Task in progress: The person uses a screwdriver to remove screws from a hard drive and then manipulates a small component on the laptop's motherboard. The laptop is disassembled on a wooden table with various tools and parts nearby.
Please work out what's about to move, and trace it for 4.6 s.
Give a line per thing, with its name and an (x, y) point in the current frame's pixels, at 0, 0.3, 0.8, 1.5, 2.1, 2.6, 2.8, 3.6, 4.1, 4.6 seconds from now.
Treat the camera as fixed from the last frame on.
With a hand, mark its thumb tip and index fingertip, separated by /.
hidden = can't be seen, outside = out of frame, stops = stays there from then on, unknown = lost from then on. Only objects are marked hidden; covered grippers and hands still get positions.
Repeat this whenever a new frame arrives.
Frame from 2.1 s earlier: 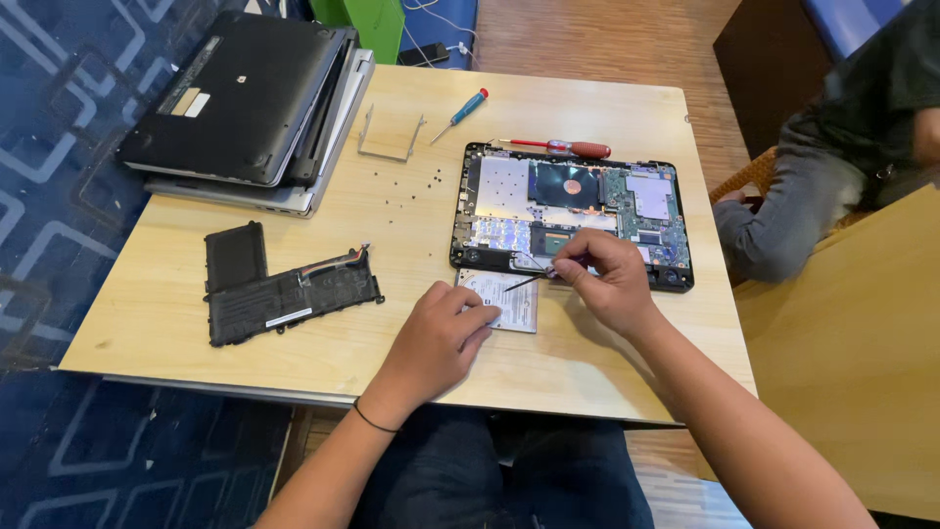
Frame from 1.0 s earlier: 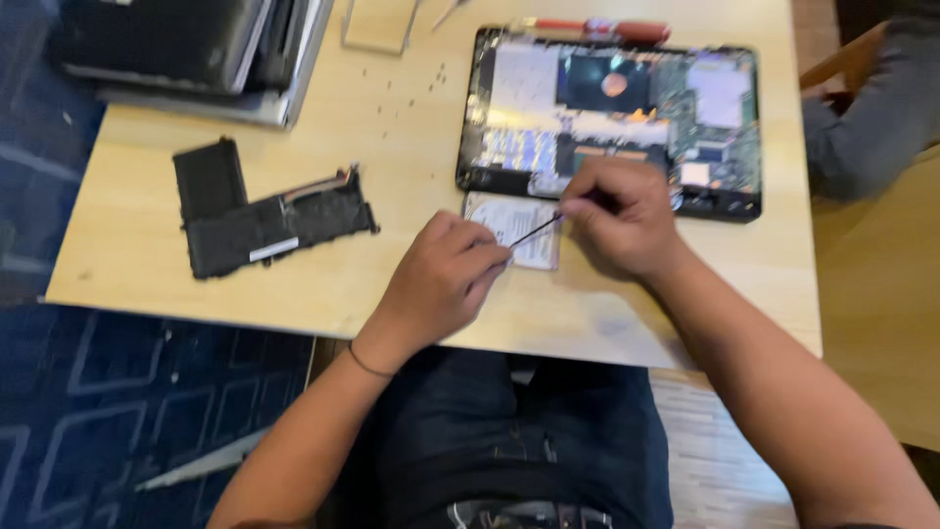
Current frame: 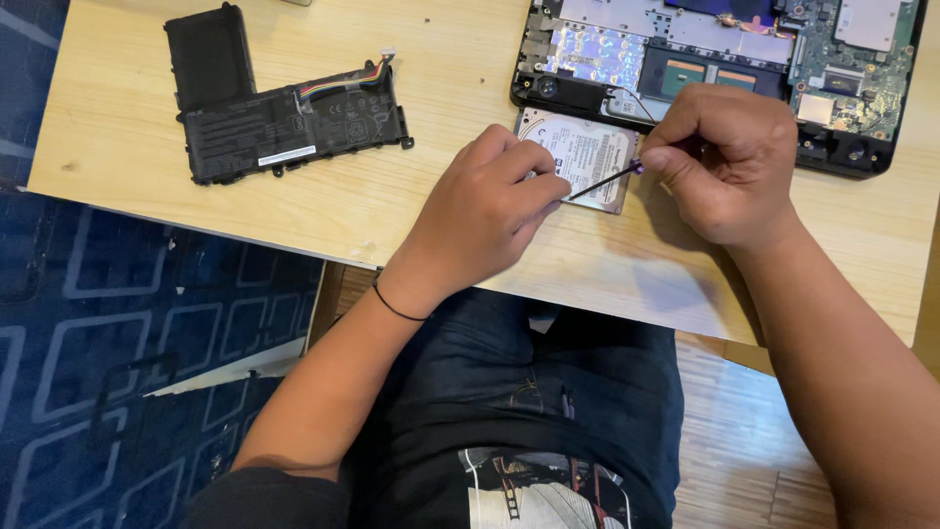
purple-handled screwdriver: (633, 168) (636, 165) (625, 175) (618, 189) (625, 173) (631, 149) (634, 140) (614, 191) (593, 204) (590, 201)
left hand: (552, 188)/(554, 197) (541, 187)/(555, 194) (549, 188)/(553, 199) (560, 203)/(557, 204) (558, 200)/(558, 198) (554, 176)/(551, 187) (552, 179)/(549, 186) (567, 197)/(561, 210) (565, 203)/(561, 199) (562, 204)/(561, 195)
right hand: (645, 145)/(658, 161) (646, 144)/(663, 159) (639, 153)/(643, 180) (656, 184)/(622, 201) (638, 162)/(635, 167) (636, 141)/(656, 133) (632, 142)/(648, 117) (711, 182)/(668, 192) (628, 179)/(693, 199) (623, 195)/(627, 211)

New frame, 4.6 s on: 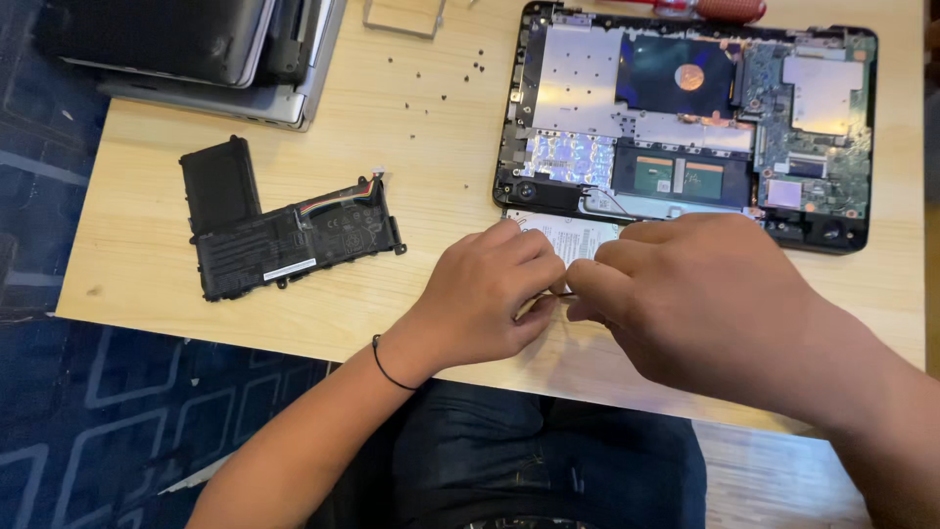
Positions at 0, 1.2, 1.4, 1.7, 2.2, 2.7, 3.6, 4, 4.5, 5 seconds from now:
purple-handled screwdriver: (567, 295) (565, 297) (581, 296) (589, 294) (655, 265) (655, 231) (640, 231) stops
left hand: (543, 294)/(541, 288) (547, 296)/(557, 286) (546, 297)/(551, 291) (548, 301)/(548, 293) (526, 326)/(546, 301) (541, 330)/(555, 301) (540, 317)/(557, 296) (536, 316)/(561, 296) (536, 320)/(564, 297) (539, 324)/(558, 302)
right hand: (596, 289)/(602, 304) (575, 294)/(632, 306) (586, 303)/(626, 305) (596, 305)/(605, 291) (670, 250)/(666, 248) (675, 218)/(667, 218) (661, 213)/(648, 218) stops

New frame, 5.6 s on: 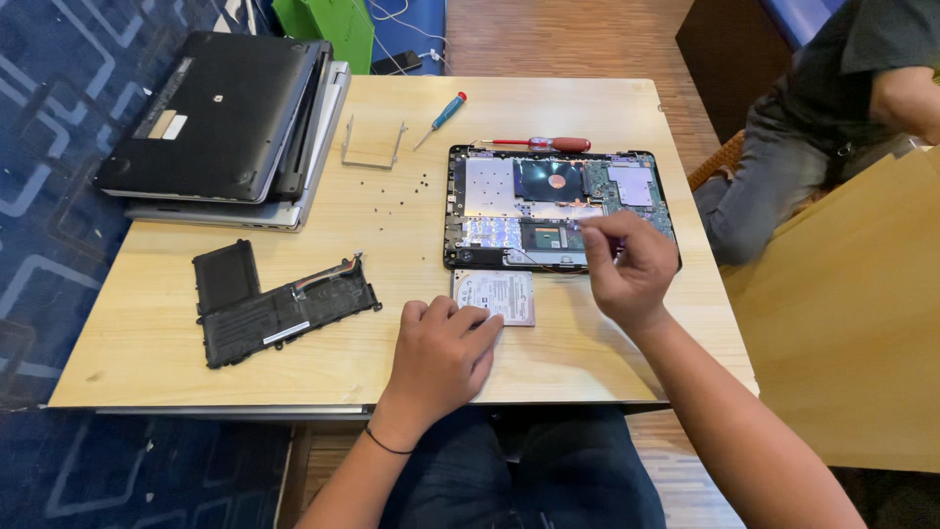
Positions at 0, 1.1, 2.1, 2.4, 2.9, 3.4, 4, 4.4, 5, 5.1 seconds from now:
purple-handled screwdriver: (576, 223) (559, 195) (542, 206) (534, 264) (553, 220) (581, 194) (599, 185) stops
left hand: (488, 340)/(501, 325) (497, 339)/(502, 325) (490, 336)/(495, 326) (479, 323)/(484, 325) (484, 330)/(498, 319) (480, 326)/(498, 320) (485, 318)/(492, 324) (459, 320)/(480, 330) (492, 326)/(495, 323) (495, 324)/(496, 321)
right hand: (588, 225)/(578, 225) (570, 202)/(568, 193) (554, 196)/(551, 201) (549, 243)/(550, 251) (562, 199)/(558, 210) (597, 176)/(585, 191) (616, 168)/(606, 185) (613, 170)/(603, 185) (606, 170)/(593, 180) (607, 170)/(594, 179)

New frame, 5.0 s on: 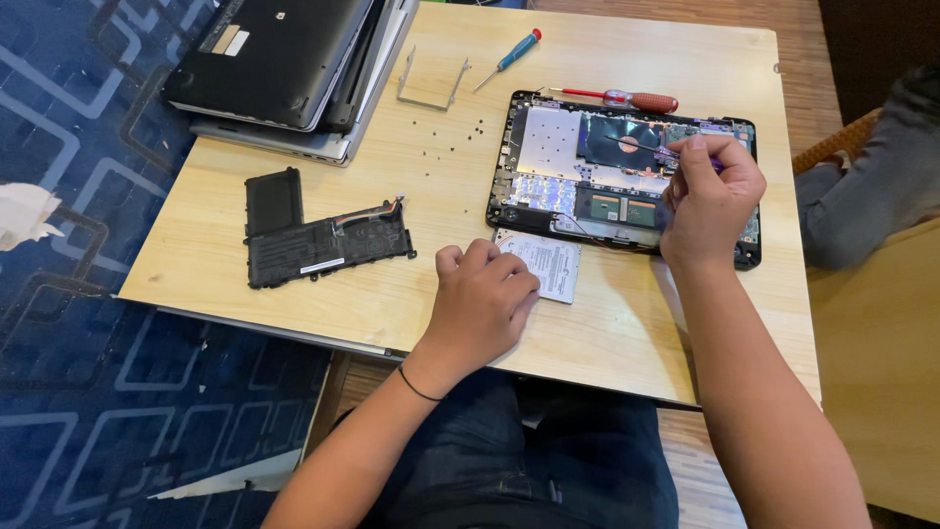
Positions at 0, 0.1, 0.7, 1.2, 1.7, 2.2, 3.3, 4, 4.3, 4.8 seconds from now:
purple-handled screwdriver: (673, 154) (674, 154) (665, 154) (659, 155) (657, 156) (658, 157) (651, 159) stops
right hand: (692, 137)/(673, 146) (693, 137)/(674, 146) (689, 139)/(672, 145) (682, 142)/(667, 149) (680, 140)/(665, 151) (681, 142)/(662, 152) (675, 144)/(659, 154) stops

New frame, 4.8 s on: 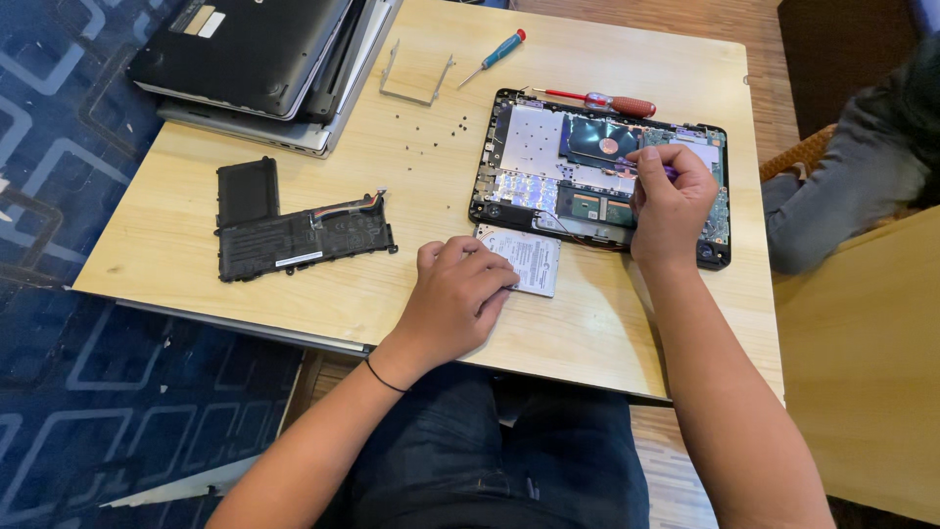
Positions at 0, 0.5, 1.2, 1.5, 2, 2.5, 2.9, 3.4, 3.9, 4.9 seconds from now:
left hand: (505, 293)/(514, 285) (500, 290)/(515, 287) (504, 281)/(509, 280) (501, 283)/(507, 280) (505, 283)/(509, 284) (508, 285)/(506, 283) (513, 282)/(512, 287) (507, 287)/(510, 291) (499, 292)/(510, 295) (510, 302)/(507, 302)

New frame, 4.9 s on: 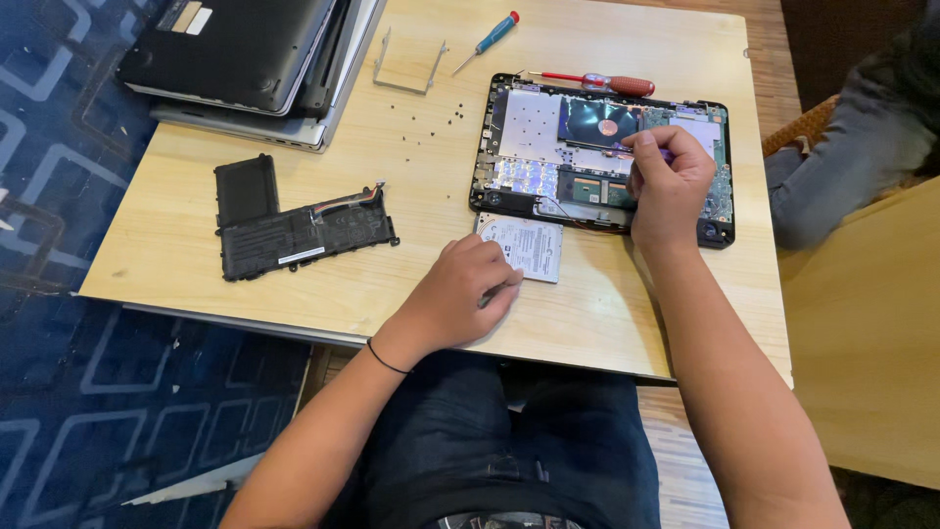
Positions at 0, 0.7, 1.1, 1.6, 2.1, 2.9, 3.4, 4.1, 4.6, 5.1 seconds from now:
purple-handled screwdriver: (624, 150) (583, 183) (560, 261) (549, 260) (550, 263) (539, 269) (530, 271) (560, 266) (601, 237) (621, 236)
left hand: (514, 291)/(511, 291) (502, 279)/(509, 274) (501, 277)/(513, 272) (503, 281)/(516, 277) (503, 279)/(516, 277) (506, 282)/(515, 281) (544, 290)/(535, 278) (514, 283)/(518, 277) (506, 286)/(523, 289) (510, 288)/(517, 288)
right hand: (642, 132)/(629, 140) (591, 171)/(586, 174) (561, 248)/(566, 262) (545, 249)/(563, 266) (545, 247)/(564, 269) (538, 261)/(553, 268) (539, 261)/(558, 264) (567, 253)/(580, 266) (605, 240)/(613, 222) (628, 230)/(644, 219)

